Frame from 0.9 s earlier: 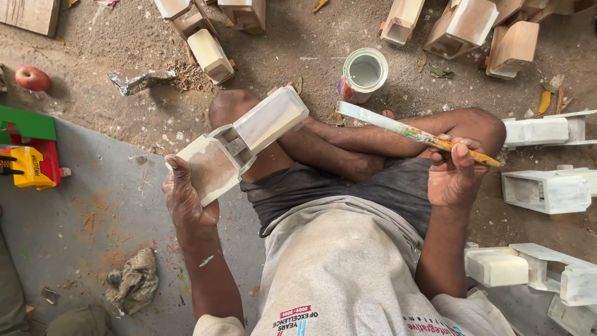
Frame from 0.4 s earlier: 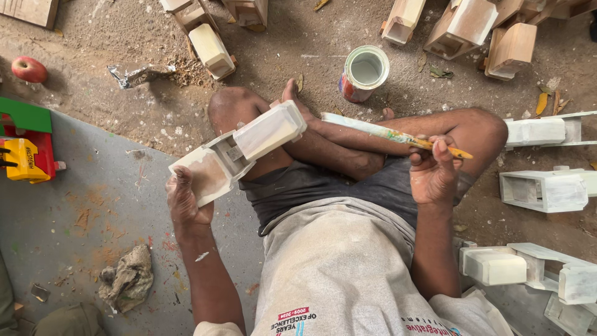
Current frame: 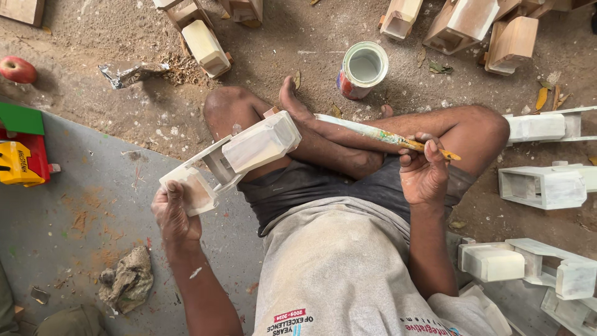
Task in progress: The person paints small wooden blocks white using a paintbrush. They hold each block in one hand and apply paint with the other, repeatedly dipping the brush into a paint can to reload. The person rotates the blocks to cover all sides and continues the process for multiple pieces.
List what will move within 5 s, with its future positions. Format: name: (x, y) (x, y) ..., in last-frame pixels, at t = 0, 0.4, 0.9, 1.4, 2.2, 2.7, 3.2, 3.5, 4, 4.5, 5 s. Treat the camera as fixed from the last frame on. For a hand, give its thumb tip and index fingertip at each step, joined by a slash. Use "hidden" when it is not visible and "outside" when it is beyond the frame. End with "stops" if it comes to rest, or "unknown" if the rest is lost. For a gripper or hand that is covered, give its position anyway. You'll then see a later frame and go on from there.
white-painted wooden toy truck: (230, 161) (234, 156) (234, 142) (237, 133) (238, 131) (240, 132) (240, 129) (241, 130) (243, 142) (253, 164) (227, 158)
paintbrush with yellow handle: (388, 137) (384, 126) (389, 151) (365, 146) (355, 161) (330, 159) (348, 152) (385, 148) (413, 144) (406, 146) (403, 134)
left hand: (168, 176)/(178, 169) (176, 168)/(162, 155) (215, 151)/(156, 139) (221, 134)/(166, 122) (225, 127)/(170, 115) (229, 124)/(173, 113) (227, 120)/(173, 111) (228, 123)/(174, 113) (244, 163)/(170, 142) (261, 201)/(188, 188) (234, 208)/(164, 198)
right hand: (432, 141)/(423, 137) (426, 130)/(413, 126) (418, 142)/(418, 138) (381, 148)/(387, 144) (371, 173)/(375, 168) (346, 170)/(347, 161) (362, 163)/(365, 156) (400, 155)/(405, 148) (432, 155)/(444, 145) (431, 150)/(437, 142) (427, 137)/(431, 129)

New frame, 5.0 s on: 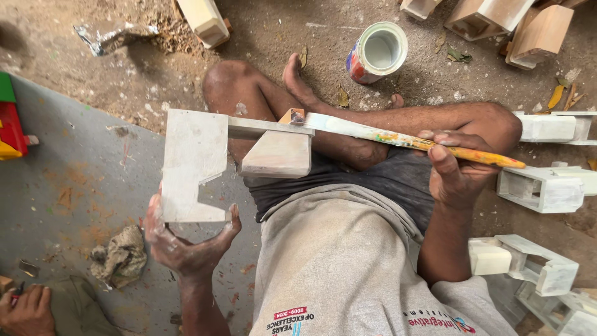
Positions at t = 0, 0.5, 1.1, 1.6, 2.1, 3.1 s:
white-painted wooden toy truck: (229, 157) (235, 161) (216, 134) (196, 116) (194, 116) (220, 134)
paintbrush with yellow handle: (413, 142) (408, 139) (434, 51) (399, 41) (435, 64) (412, 125)
left hand: (234, 207)/(163, 202) (236, 214)/(163, 207) (223, 185)/(148, 163) (206, 185)/(151, 152) (209, 184)/(140, 152) (223, 200)/(126, 188)
right hand: (439, 149)/(444, 140) (439, 148)/(444, 144) (432, 50)/(438, 45) (385, 34)/(389, 29) (434, 67)/(439, 57) (443, 133)/(449, 128)

